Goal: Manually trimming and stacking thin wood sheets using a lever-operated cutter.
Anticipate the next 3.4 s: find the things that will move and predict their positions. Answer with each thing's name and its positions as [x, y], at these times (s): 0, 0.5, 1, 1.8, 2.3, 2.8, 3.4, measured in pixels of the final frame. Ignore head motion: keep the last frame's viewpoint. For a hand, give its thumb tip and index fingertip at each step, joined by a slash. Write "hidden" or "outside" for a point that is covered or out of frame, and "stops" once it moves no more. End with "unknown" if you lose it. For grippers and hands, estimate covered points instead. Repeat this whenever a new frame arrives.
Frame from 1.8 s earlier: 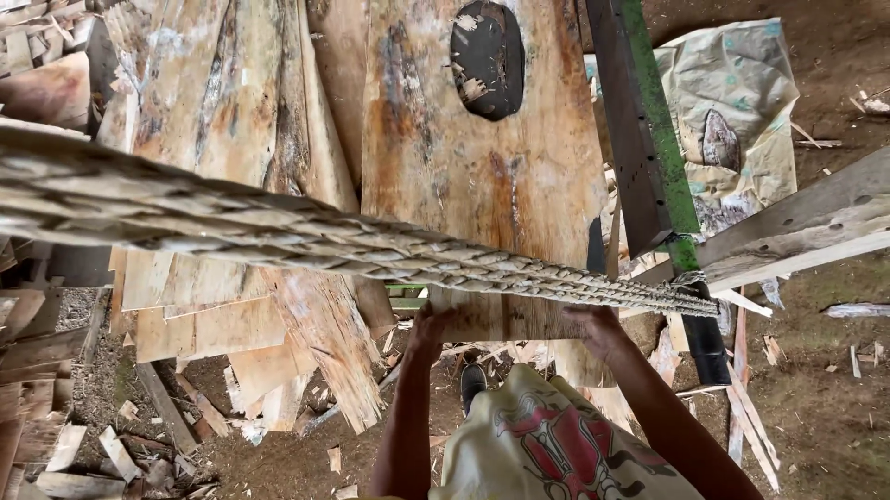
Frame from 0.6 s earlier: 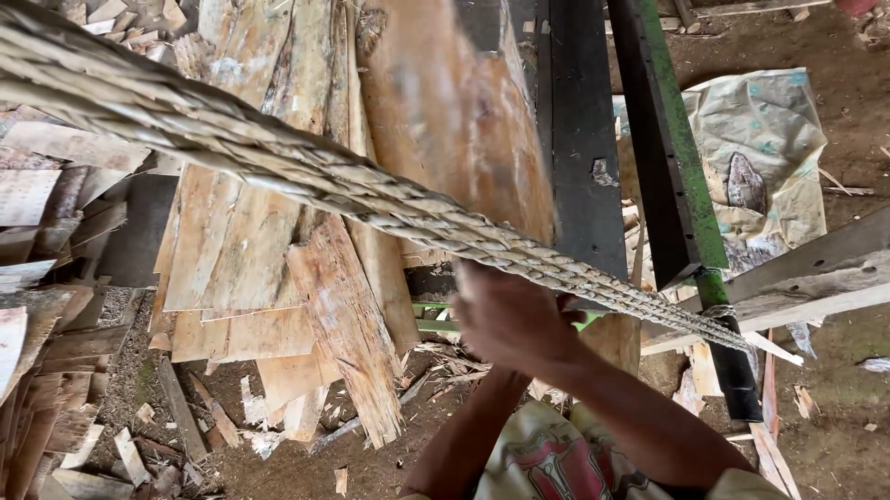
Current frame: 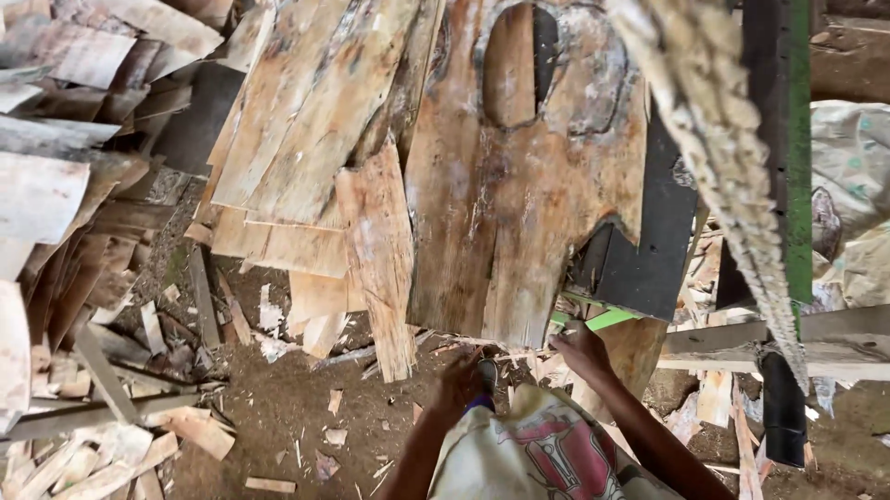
wide wood veneer sheet with oval hole: [517, 169] [526, 158] [532, 184] [540, 196] [369, 189] [72, 189] outside
left hand: [462, 363]/[470, 354] [408, 318]/[446, 327] [449, 299]/[465, 309] [470, 326]/[467, 309] [372, 364]/[364, 339] [121, 269]/[121, 275] [362, 319]/[364, 306]
right hand: [547, 339]/[568, 317] [560, 316]/[562, 315] [563, 351]/[570, 347] [557, 369]/[560, 349] [504, 331]/[504, 309] [227, 157]/[224, 144] [385, 264]/[382, 259]

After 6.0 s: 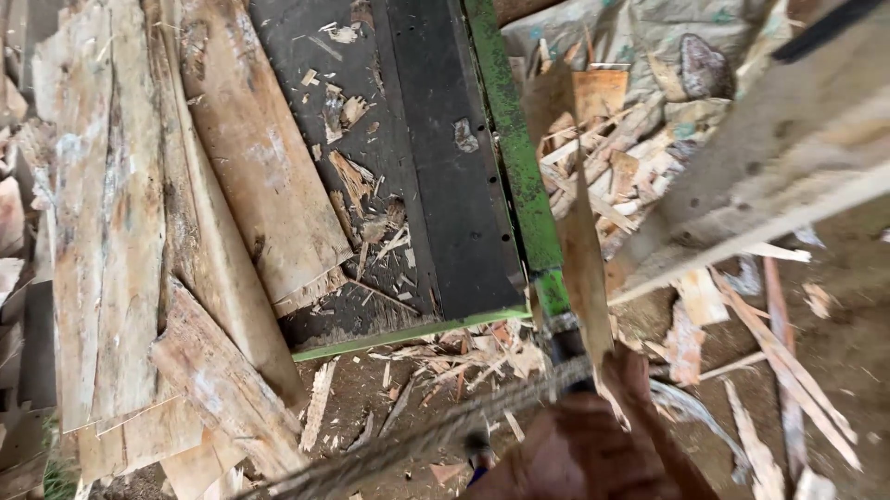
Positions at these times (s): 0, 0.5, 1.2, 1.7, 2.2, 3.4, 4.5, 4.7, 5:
narrow wood veneer sheet with large hole: [581, 222] [605, 204] [387, 176] [394, 205] [360, 224] [401, 191] [400, 162] [410, 160] [406, 145]
green cutter lever with blade and black handle: [517, 153] [529, 169] [508, 150] [508, 150] [508, 150] [508, 150] [490, 134] [492, 144] [495, 136]
left hand: outside/[651, 473] [586, 474]/[595, 459] [387, 288]/[424, 208] [369, 351]/[373, 332] [357, 379]/[358, 345] [422, 359]/[439, 354] [457, 286]/[459, 283] [460, 285]/[462, 280] [459, 252]/[463, 256]
right hand: [609, 353]/[612, 351] [674, 302]/[683, 301] [438, 347]/[431, 315] [545, 351]/[533, 306] [498, 409]/[513, 362] [597, 382]/[583, 366] [556, 382]/[577, 324] [549, 385]/[574, 336] [556, 386]/[582, 322]

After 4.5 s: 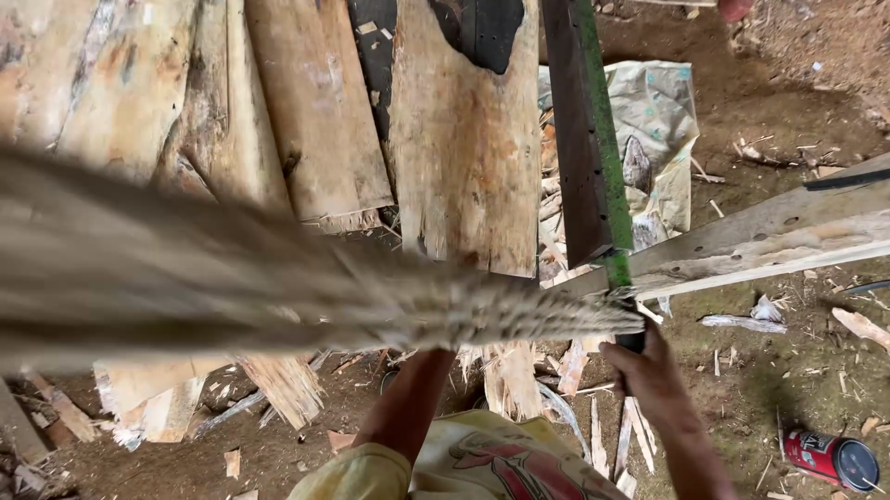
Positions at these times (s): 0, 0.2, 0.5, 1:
narrow wood veneer sheet with large hole: [466, 132] [471, 134] [468, 120] [472, 112]
left hand: [474, 262]/[476, 259] [474, 262]/[476, 257] [479, 233]/[480, 237] [481, 222]/[481, 235]
right hand: [595, 349]/[612, 310] [572, 356]/[591, 323] [598, 352]/[618, 309] [589, 359]/[596, 336]

